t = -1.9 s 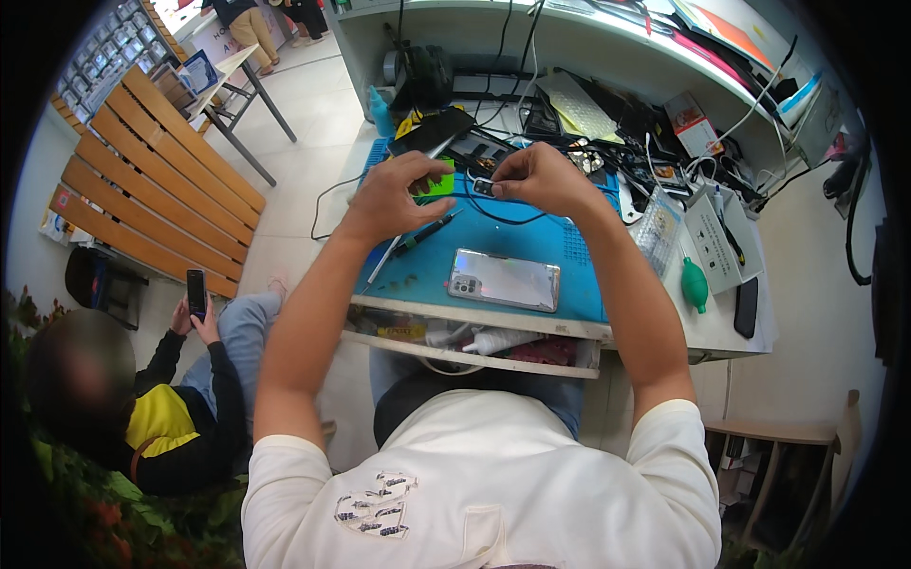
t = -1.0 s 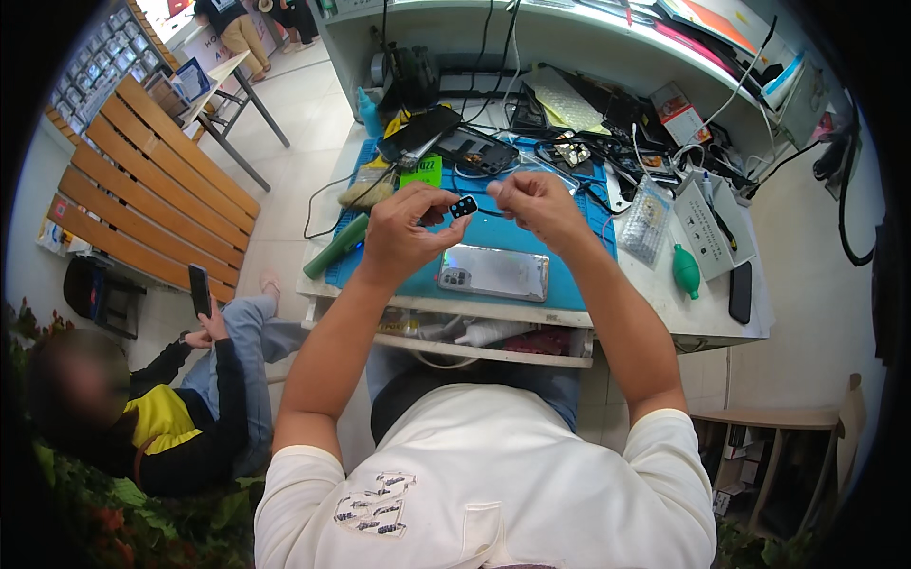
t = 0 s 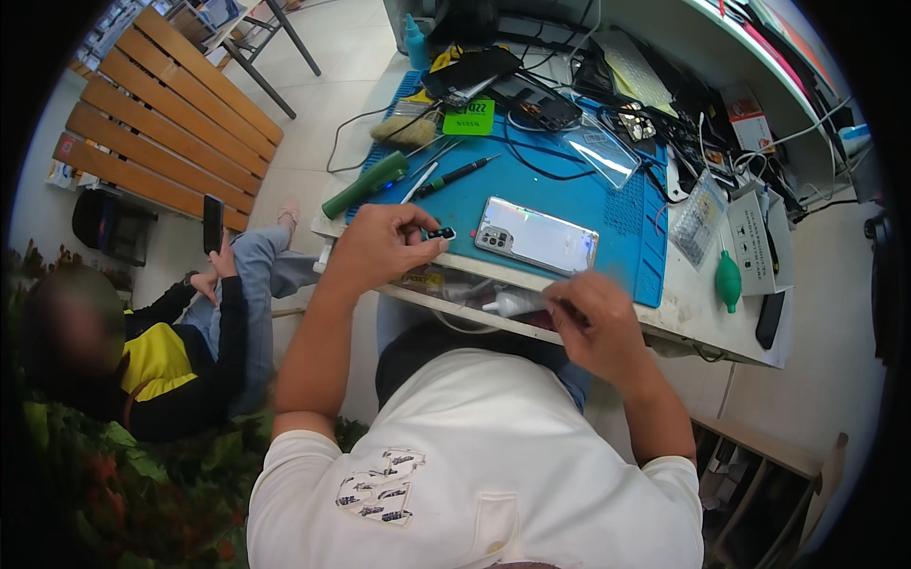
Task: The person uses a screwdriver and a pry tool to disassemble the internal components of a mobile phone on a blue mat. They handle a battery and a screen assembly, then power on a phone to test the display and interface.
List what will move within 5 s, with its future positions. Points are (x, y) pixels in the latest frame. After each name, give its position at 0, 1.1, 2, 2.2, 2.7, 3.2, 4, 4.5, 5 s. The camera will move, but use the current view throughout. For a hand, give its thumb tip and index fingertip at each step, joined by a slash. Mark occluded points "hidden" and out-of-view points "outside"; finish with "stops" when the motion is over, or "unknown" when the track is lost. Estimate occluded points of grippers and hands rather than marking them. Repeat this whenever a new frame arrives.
white desk drawer: (477, 302) (469, 336) (476, 341) stops
left hand: (442, 244)/(432, 234) (376, 280)/(384, 269) (353, 299)/(357, 273) (365, 303)/(367, 276) (397, 308)/(402, 283) (413, 300)/(414, 262) (508, 234)/(504, 167) (516, 243)/(516, 177) (514, 245)/(516, 176)
right hand: (556, 310)/(554, 303) (527, 398)/(527, 386) (558, 272)/(565, 230) (553, 275)/(553, 216) (548, 278)/(543, 205) (534, 268)/(538, 197) (560, 235)/(505, 236) (568, 238)/(506, 239) (570, 241)/(505, 240)

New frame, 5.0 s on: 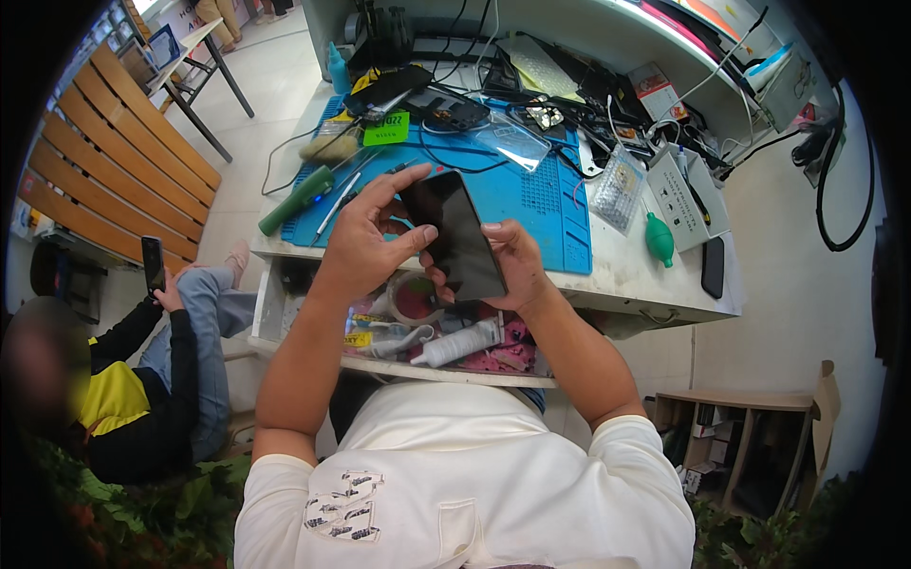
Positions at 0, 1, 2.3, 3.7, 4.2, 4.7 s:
smartphone: (454, 236) (422, 220) (420, 225) (419, 232) stops
left hand: (434, 232)/(429, 170) (422, 210)/(393, 151) (422, 212)/(385, 152) (416, 226)/(399, 160) stops
right hand: (488, 221)/(427, 231) (445, 243)/(459, 210) (445, 245)/(453, 212) (435, 259)/(446, 222) stops

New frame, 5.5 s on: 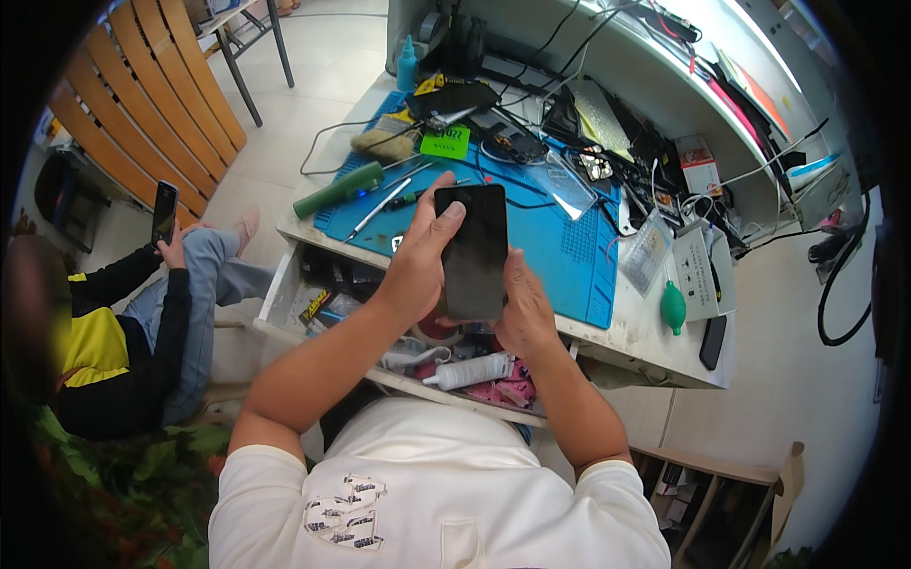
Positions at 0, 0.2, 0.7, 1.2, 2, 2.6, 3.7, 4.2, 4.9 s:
smartphone: (471, 252) (474, 255) (490, 249) (500, 245) (511, 239) (519, 234) stops
left hand: (455, 207)/(459, 181) (465, 194)/(474, 191) (471, 264)/(463, 174) (468, 291)/(454, 210) (471, 341)/(482, 301) (464, 351)/(476, 318) (479, 301)/(472, 208) (495, 282)/(499, 202) (500, 299)/(497, 221)
right hand: (522, 245)/(473, 232) (523, 250)/(468, 230) (558, 247)/(475, 232) (572, 245)/(487, 225) (581, 244)/(500, 226) (590, 244)/(509, 218) (588, 249)/(512, 217) stops

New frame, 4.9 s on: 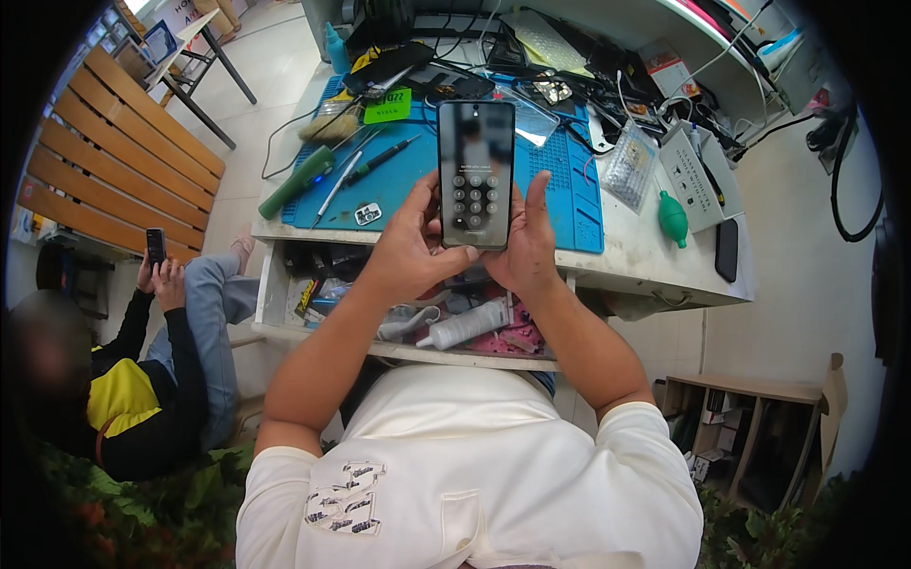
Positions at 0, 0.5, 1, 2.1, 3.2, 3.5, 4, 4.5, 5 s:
smartphone: (475, 175) (481, 173) (467, 142) (456, 144) (453, 145) (453, 142) (454, 141) (456, 131) (443, 127)
left hand: (470, 242)/(452, 166) (444, 209)/(439, 151) (436, 150)/(442, 107) (434, 150)/(445, 118) (436, 182)/(444, 113) (448, 194)/(434, 95) (443, 181)/(432, 108) (467, 190)/(423, 113) (458, 191)/(432, 118)
right hand: (555, 173)/(461, 165) (558, 170)/(465, 159) (524, 126)/(443, 133) (460, 147)/(452, 126) (478, 141)/(443, 126) (513, 116)/(446, 119) (519, 117)/(446, 117) (513, 120)/(445, 116) (447, 169)/(448, 117)

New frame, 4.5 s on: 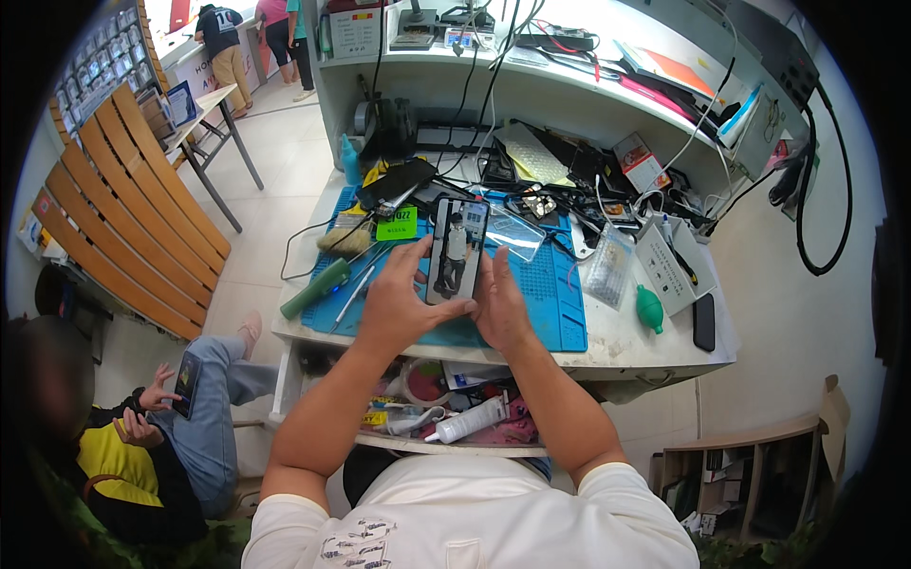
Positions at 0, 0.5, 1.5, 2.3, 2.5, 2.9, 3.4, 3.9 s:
smartphone: (457, 252) (446, 250) (426, 250) (416, 248) (422, 253) (433, 258) (449, 260) (448, 257)
iridescent silver phone back cover: hidden (461, 249) (538, 212) (510, 215) (503, 215) (511, 221) stops
left hand: (467, 305)/(428, 235) (460, 308)/(436, 239) (416, 273)/(424, 240) (422, 262)/(415, 238) (428, 268)/(422, 242) (417, 255)/(429, 240) (436, 266)/(442, 256) (435, 261)/(442, 252)
right hand: (505, 242)/(446, 237) (451, 289)/(450, 238) (518, 243)/(536, 216) (504, 237)/(524, 219) (494, 240)/(511, 220) (450, 250)/(446, 254) (461, 267)/(460, 257) (483, 282)/(473, 266)

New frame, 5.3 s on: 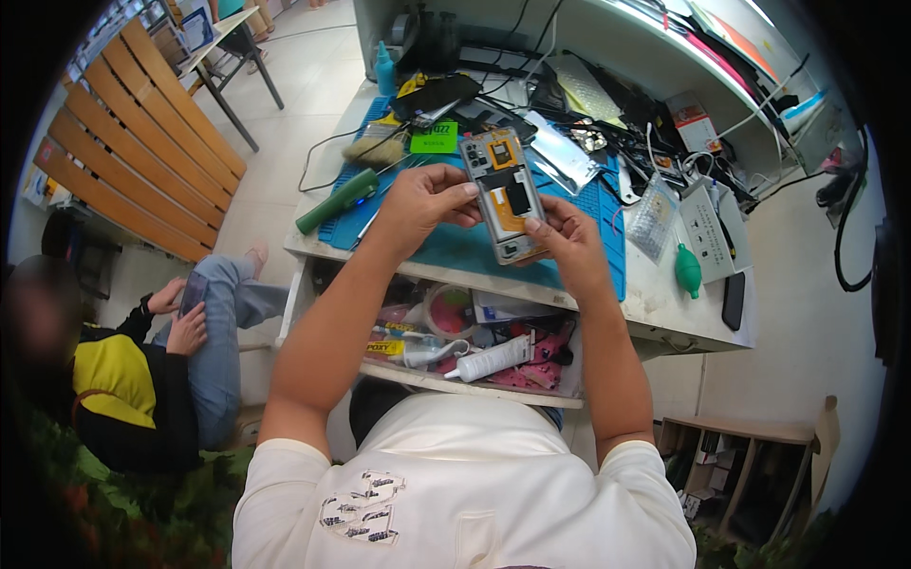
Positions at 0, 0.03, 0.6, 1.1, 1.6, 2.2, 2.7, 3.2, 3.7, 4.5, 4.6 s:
smartphone: (505, 196) (507, 199) (517, 227) (510, 231) (497, 239) (508, 243) stops
slim silver pry tool: (366, 228) (366, 228) (366, 228) (406, 200) (504, 220) (521, 207) (527, 205) (526, 202) (525, 203) (491, 195) (493, 195)
left hand: (475, 184)/(478, 183) (477, 186)/(480, 185) (370, 202)/(367, 195) (353, 220)/(355, 202) (433, 227)/(436, 222) (475, 223)/(472, 201) (491, 229)/(484, 180) (496, 229)/(488, 179) (495, 225)/(487, 184) (482, 210)/(463, 212) (486, 211)/(467, 211)
right hand: (526, 218)/(519, 197) (520, 224)/(522, 198) (526, 275)/(552, 221) (522, 275)/(541, 227) (517, 285)/(527, 225) (516, 286)/(534, 226) stops

